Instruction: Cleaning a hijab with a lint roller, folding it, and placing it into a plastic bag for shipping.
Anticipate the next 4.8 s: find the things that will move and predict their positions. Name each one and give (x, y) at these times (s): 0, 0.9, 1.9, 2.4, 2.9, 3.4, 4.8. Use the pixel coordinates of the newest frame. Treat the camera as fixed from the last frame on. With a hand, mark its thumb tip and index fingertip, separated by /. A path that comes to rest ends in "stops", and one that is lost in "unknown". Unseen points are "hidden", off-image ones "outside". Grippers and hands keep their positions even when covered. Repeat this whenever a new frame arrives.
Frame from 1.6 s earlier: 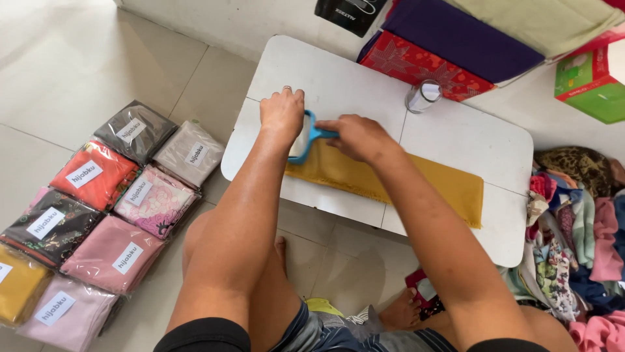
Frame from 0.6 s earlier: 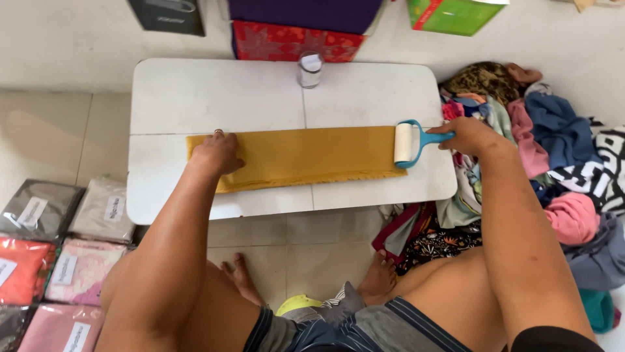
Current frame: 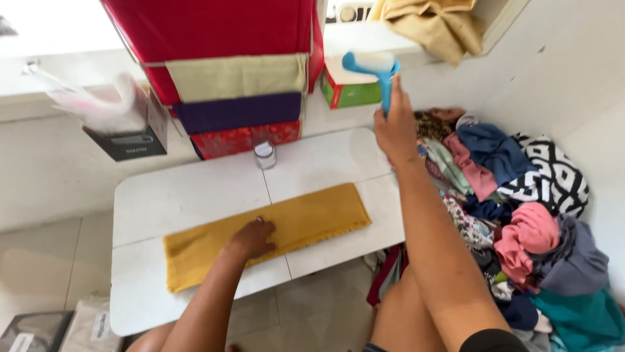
mustard yellow hijab: (270, 231) (270, 231) (275, 241) (247, 250) (239, 248) (262, 248) (262, 248)
blue lint roller: (383, 74) (364, 97) (364, 97) (364, 97) (364, 97) (364, 97) (311, 170)
left hand: (274, 247)/(271, 231) (286, 251)/(267, 230) (299, 216)/(290, 204) (228, 238)/(225, 245) (205, 243)/(192, 237) (267, 254)/(250, 230) outside
right hand: (379, 112)/(396, 75) (341, 207)/(357, 199) (331, 194)/(336, 183) (265, 244)/(260, 221) (270, 240)/(268, 223) (271, 259)/(269, 231) (329, 188)/(321, 168)

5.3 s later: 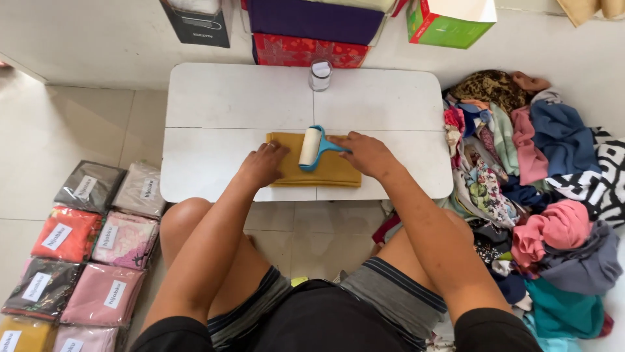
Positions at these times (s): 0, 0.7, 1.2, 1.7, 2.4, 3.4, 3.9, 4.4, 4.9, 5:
blue lint roller: (321, 147) (365, 147) (318, 147) (300, 144) (324, 147) (321, 165) (349, 169) (353, 168) (290, 165) (304, 164)
left hand: (277, 175)/(286, 151) (269, 181)/(276, 150) (265, 172)/(266, 153) (257, 162)/(255, 139) (282, 177)/(280, 148) (269, 183)/(272, 157) (271, 184)/(272, 158) (269, 184)/(271, 158) (261, 166)/(262, 152) (261, 165)/(261, 150)
right hand: (344, 154)/(332, 142) (384, 153)/(372, 139) (338, 151)/(325, 139) (320, 148)/(307, 137) (345, 153)/(331, 140) (345, 171)/(333, 158) (371, 177)/(358, 162) (376, 174)/(363, 160) (311, 170)/(299, 159) (320, 169)/(307, 158)

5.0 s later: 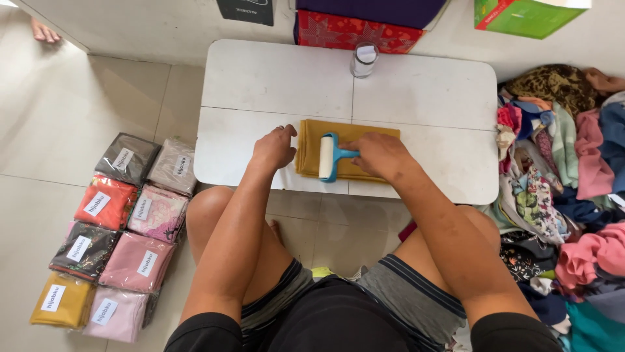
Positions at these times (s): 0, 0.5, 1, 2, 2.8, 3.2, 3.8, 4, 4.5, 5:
blue lint roller: (336, 154) (313, 154) (345, 142) (402, 147) (352, 157) (414, 162) (393, 137) (392, 147) (393, 169) (384, 162)
left hand: (290, 150)/(292, 136) (289, 145)/(294, 130) (287, 142)/(296, 125) (293, 154)/(306, 143) (299, 169)/(305, 138) (298, 170)/(304, 139) (297, 157)/(306, 139) (297, 162)/(305, 140) (298, 163)/(304, 142) (296, 164)/(301, 146)
right hand: (352, 160)/(340, 148) (334, 163)/(322, 148) (364, 146)/(351, 135) (421, 156)/(411, 140) (377, 165)/(366, 150) (435, 171)/(426, 154) (408, 148)/(417, 137) (407, 156)/(414, 145) (413, 173)/(418, 164) (403, 168)/(392, 156)

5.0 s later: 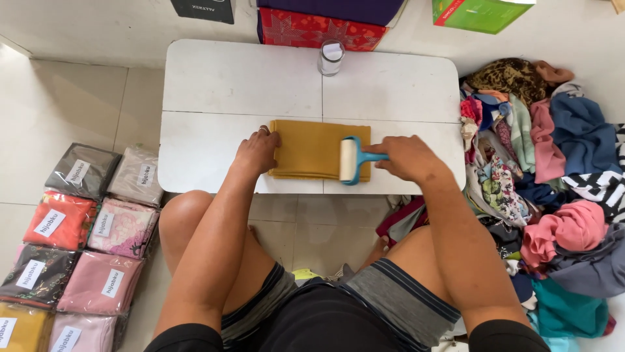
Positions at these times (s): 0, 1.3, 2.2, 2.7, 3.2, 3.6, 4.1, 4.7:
mustard yellow hijab: (319, 150) (319, 150) (319, 150) (324, 160) (332, 119) (320, 144) (319, 148) (316, 148)
blue lint roller: (359, 158) (286, 130) (491, 18) (498, 2) stops
left hand: (272, 164)/(276, 146) (259, 136)/(265, 117) (285, 150)/(293, 130) (290, 146)/(296, 146) (281, 125)/(289, 120) (283, 176)/(287, 163) (283, 165)/(289, 140) (292, 151)/(298, 122)
right hand: (378, 164)/(366, 153) (309, 135)/(293, 121) (504, 32)/(535, 8) (345, 154)/(333, 109) (366, 123)/(369, 116) (363, 177)/(356, 168) (356, 168)/(345, 142) (356, 142)/(376, 134)

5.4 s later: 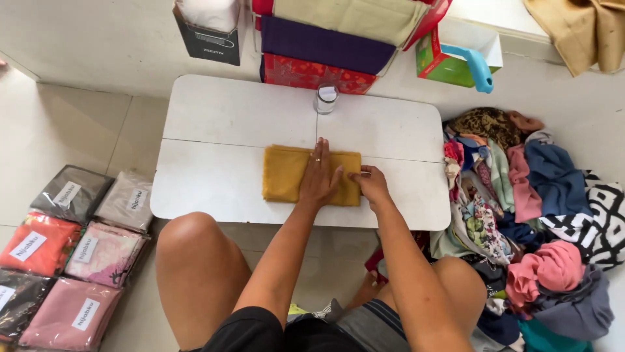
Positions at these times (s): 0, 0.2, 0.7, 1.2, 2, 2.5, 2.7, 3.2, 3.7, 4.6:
mustard yellow hijab: (306, 176) (317, 175) (301, 174) (305, 173) (323, 177) stops
blue lint roller: (473, 62) (473, 62) (473, 62) (473, 62) (473, 62) (473, 62) (474, 63) (340, 176) (341, 179) (346, 191)
left hand: (341, 169)/(326, 142) (347, 165)/(331, 142) (281, 164)/(272, 157) (294, 171)/(281, 160) (309, 181)/(301, 157) (309, 196)/(315, 170) (309, 195)/(315, 175) (306, 194)/(304, 165) (304, 197)/(301, 161) (298, 189)/(302, 162)
right hand: (350, 174)/(360, 169) (353, 167)/(362, 159) (306, 165)/(313, 155) (309, 167)/(306, 157) (314, 177)/(317, 146) (465, 66)/(510, 52) (483, 82)/(516, 45) (358, 193)/(353, 176) (356, 189)/(352, 173) (365, 196)/(357, 180)

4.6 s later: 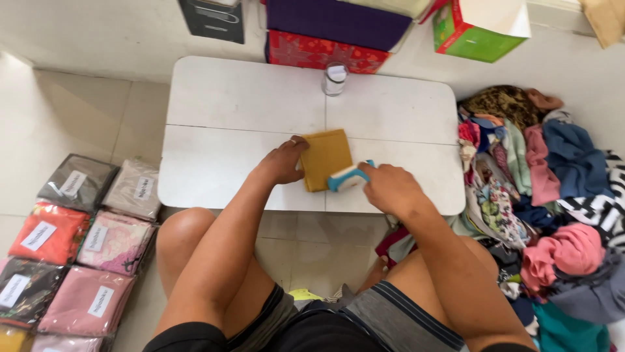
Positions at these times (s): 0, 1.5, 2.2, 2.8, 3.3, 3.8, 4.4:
mustard yellow hijab: (326, 159) (326, 159) (326, 159) (329, 183) (342, 177) (333, 146) (334, 166)
blue lint roller: (352, 176) (314, 147) (382, 141) (516, 30) (502, 33) stops
left hand: (303, 174)/(306, 147) (283, 150)/(295, 128) (315, 152)/(307, 129) (319, 181)/(317, 154) (332, 175)/(342, 153) (320, 168)/(326, 155) (323, 174)/(324, 156)
right hand: (371, 182)/(363, 165) (342, 152)/(321, 138) (412, 154)/(402, 134) (520, 52)/(541, 35) (362, 180)/(355, 122) (363, 165)/(353, 152) (343, 183)/(349, 176)

